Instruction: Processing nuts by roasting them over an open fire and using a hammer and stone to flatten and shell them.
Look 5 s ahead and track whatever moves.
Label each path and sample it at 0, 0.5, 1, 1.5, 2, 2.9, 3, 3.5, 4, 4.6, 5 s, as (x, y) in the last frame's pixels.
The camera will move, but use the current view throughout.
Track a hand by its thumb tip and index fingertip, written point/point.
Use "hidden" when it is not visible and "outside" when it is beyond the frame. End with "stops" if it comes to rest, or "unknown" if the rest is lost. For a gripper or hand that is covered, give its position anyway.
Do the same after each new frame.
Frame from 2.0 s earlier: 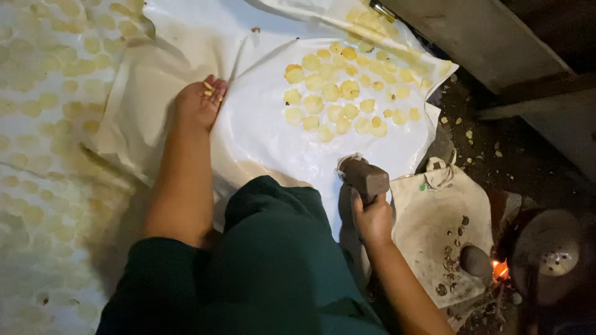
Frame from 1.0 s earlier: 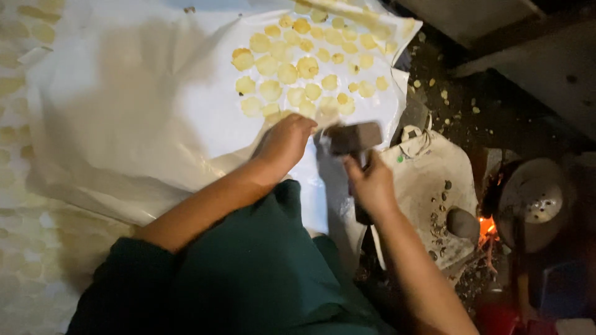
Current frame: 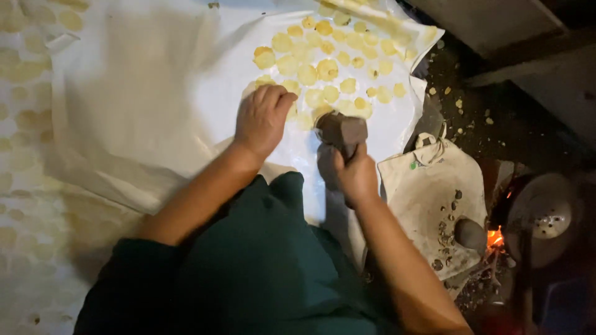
heavy hammer with dark handle: (345, 140) (373, 150) (359, 136) (413, 130) (318, 129) (316, 152) stops
perforated metal ladle with wooden handle: (529, 247) (529, 247) (529, 247) (529, 247) (529, 247) (529, 247) (529, 247) (529, 247) (562, 261) (558, 251) (537, 259)
batch of dark roasted nuts: hidden hidden hidden hidden hidden (523, 220) (523, 220) (523, 220) (523, 220) (545, 216) (527, 211)
left hand: (288, 108)/(293, 97) (306, 136)/(309, 129) (273, 102)/(279, 94) (294, 142)/(298, 124) (265, 115)/(251, 81) (269, 84)/(263, 58) (340, 93)/(358, 65) (434, 219)/(457, 207) (437, 225)/(452, 202) stops
right hand: (336, 153)/(356, 138) (356, 169)/(362, 154) (345, 154)/(363, 146) (376, 156)/(371, 164) (310, 146)/(330, 145) (455, 211)/(468, 199) (440, 209)/(457, 196) (479, 285)/(490, 282) (524, 302)/(534, 295) (529, 298)/(542, 286) (522, 304)/(528, 294)

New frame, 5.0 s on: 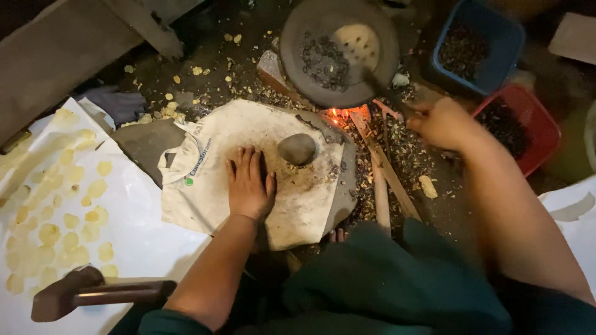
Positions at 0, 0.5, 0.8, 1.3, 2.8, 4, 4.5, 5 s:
perforated metal ladle with wooden handle: (374, 80) (370, 57) (382, 79) (354, 86) (391, 74) (351, 85) (376, 78) (363, 93)
batch of dark roasted nuts: (324, 61) (321, 58) (317, 63) (322, 55) (366, 52) (321, 51) (347, 47) (331, 69)
right hand: (408, 127)/(410, 109) (403, 124)/(401, 94) (424, 117)/(424, 99) (395, 117)/(395, 109) (433, 129)/(433, 114) (405, 119)/(397, 107) (428, 121)/(420, 115) (424, 132)/(414, 121)

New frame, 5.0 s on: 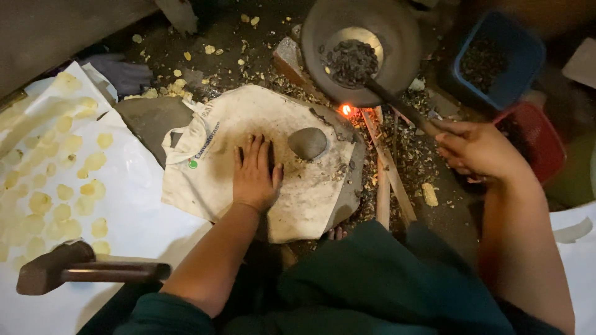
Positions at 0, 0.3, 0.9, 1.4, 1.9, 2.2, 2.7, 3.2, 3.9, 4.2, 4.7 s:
perforated metal ladle with wooden handle: (380, 90) (371, 81) (374, 82) (379, 79) (378, 84) (373, 86) (391, 67) (374, 78) (398, 95) stops
batch of dark roasted nuts: (352, 61) (343, 47) (338, 57) (350, 43) (354, 46) (355, 49) (372, 22) (348, 41) (342, 63) stops
handful of roasted nuts: hidden hidden hidden hidden hidden hidden hidden hidden hidden (343, 54) (298, 96)
left hand: (279, 166)/(264, 139) (279, 165)/(265, 139) (280, 166)/(265, 139) (278, 164)/(264, 139) (279, 165)/(265, 138) (278, 165)/(263, 138) (277, 164)/(261, 137) (277, 164)/(262, 138) (281, 172)/(280, 159) (247, 145)/(238, 129) (261, 128)/(274, 123)
right hand: (439, 137)/(430, 125) (429, 128)/(418, 115) (431, 124)/(427, 133) (439, 125)/(431, 113) (436, 128)/(425, 116) (430, 129)/(420, 114) (453, 127)/(440, 111) (439, 125)/(426, 110) (353, 60)/(372, 50) (336, 55)/(349, 47) (311, 92)/(308, 87)

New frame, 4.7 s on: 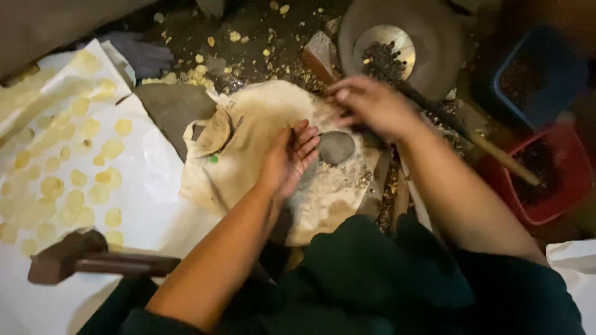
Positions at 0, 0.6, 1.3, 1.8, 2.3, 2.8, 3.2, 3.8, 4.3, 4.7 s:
round grey stone: (335, 147) (349, 154) (342, 153) (317, 170) (331, 164) (326, 156) (310, 160) (323, 172) (324, 157) (314, 152)
handful of roasted nuts: (332, 97) (299, 160) (303, 161) (300, 160) (307, 163) (295, 161) (298, 163) (303, 166) (294, 161) (292, 153)
left hand: (291, 128)/(302, 122) (302, 167)/(303, 156) (309, 172)/(306, 163) (301, 164)/(299, 153) (306, 166)/(303, 158) (293, 167)/(291, 157) (299, 166)/(295, 152) (301, 167)/(298, 159) (289, 165)/(289, 153) (293, 168)/(288, 151)
right hand: (346, 94)/(342, 88) (344, 162)/(348, 141) (338, 165)/(340, 140) (319, 177)/(315, 154) (324, 171)/(324, 145) (322, 166)/(324, 142) (309, 170)/(306, 145) (320, 178)/(319, 151) (320, 162)/(323, 139) (312, 169)/(311, 141)

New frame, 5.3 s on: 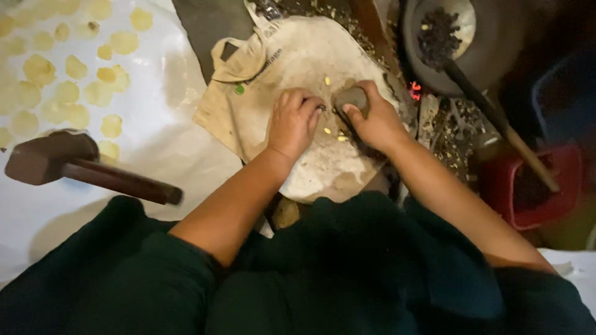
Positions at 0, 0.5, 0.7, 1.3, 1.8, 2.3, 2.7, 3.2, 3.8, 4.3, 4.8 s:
round grey stone: (351, 100) (347, 110) (338, 122) (347, 105) (346, 121) (341, 110) (344, 112) (338, 103) (309, 114) (328, 112) (373, 110)
handful of roasted nuts: (323, 111) (322, 112) (324, 118) (323, 118) (328, 125) stops
left hand: (317, 114)/(320, 103) (316, 114)/(318, 100) (323, 113)/(323, 103) (314, 114)/(316, 100) (322, 117)/(322, 107) (306, 118)/(311, 105) (319, 123)/(316, 109) (301, 113)/(300, 104) (306, 128)/(291, 94) (317, 136)/(300, 97) (313, 134)/(298, 95)
right hand: (345, 109)/(356, 86) (342, 115)/(353, 90) (340, 133)/(341, 104) (343, 113)/(353, 87) (344, 131)/(345, 101) (339, 118)/(347, 91) (338, 129)/(343, 100) (334, 112)/(344, 85) (315, 126)/(319, 96) (327, 128)/(328, 99) (382, 136)/(390, 123)

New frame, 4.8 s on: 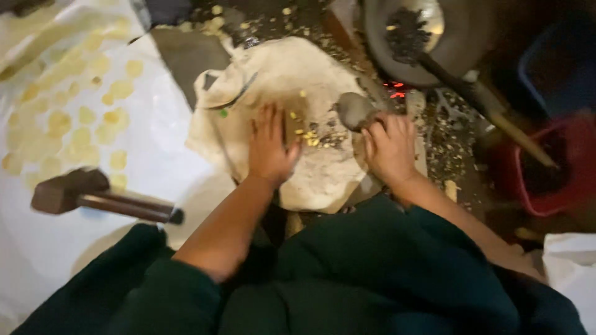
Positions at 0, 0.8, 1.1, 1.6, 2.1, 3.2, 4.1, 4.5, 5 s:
long flat strip of firewood: (418, 135) (461, 154) (457, 146) (463, 157) (437, 149) (427, 133) stops
handful of roasted nuts: (315, 138) (315, 138) (315, 138) (315, 138) (315, 138) (315, 138) (305, 129) (316, 130) (313, 129)
left hand: (300, 141)/(280, 108) (297, 140)/(282, 109) (297, 139)/(282, 109) (295, 140)/(281, 109) (297, 140)/(282, 109) (295, 142)/(284, 112) (289, 124)/(293, 110) (292, 115)/(291, 109) (295, 115)/(301, 115)
right hand: (367, 134)/(372, 120) (423, 143)/(424, 136) (405, 134)/(402, 126) (456, 142)/(458, 132) (438, 133)/(449, 142) (317, 146)/(318, 137) (311, 136)/(308, 123) (327, 135)/(322, 130) (317, 141)/(321, 130)

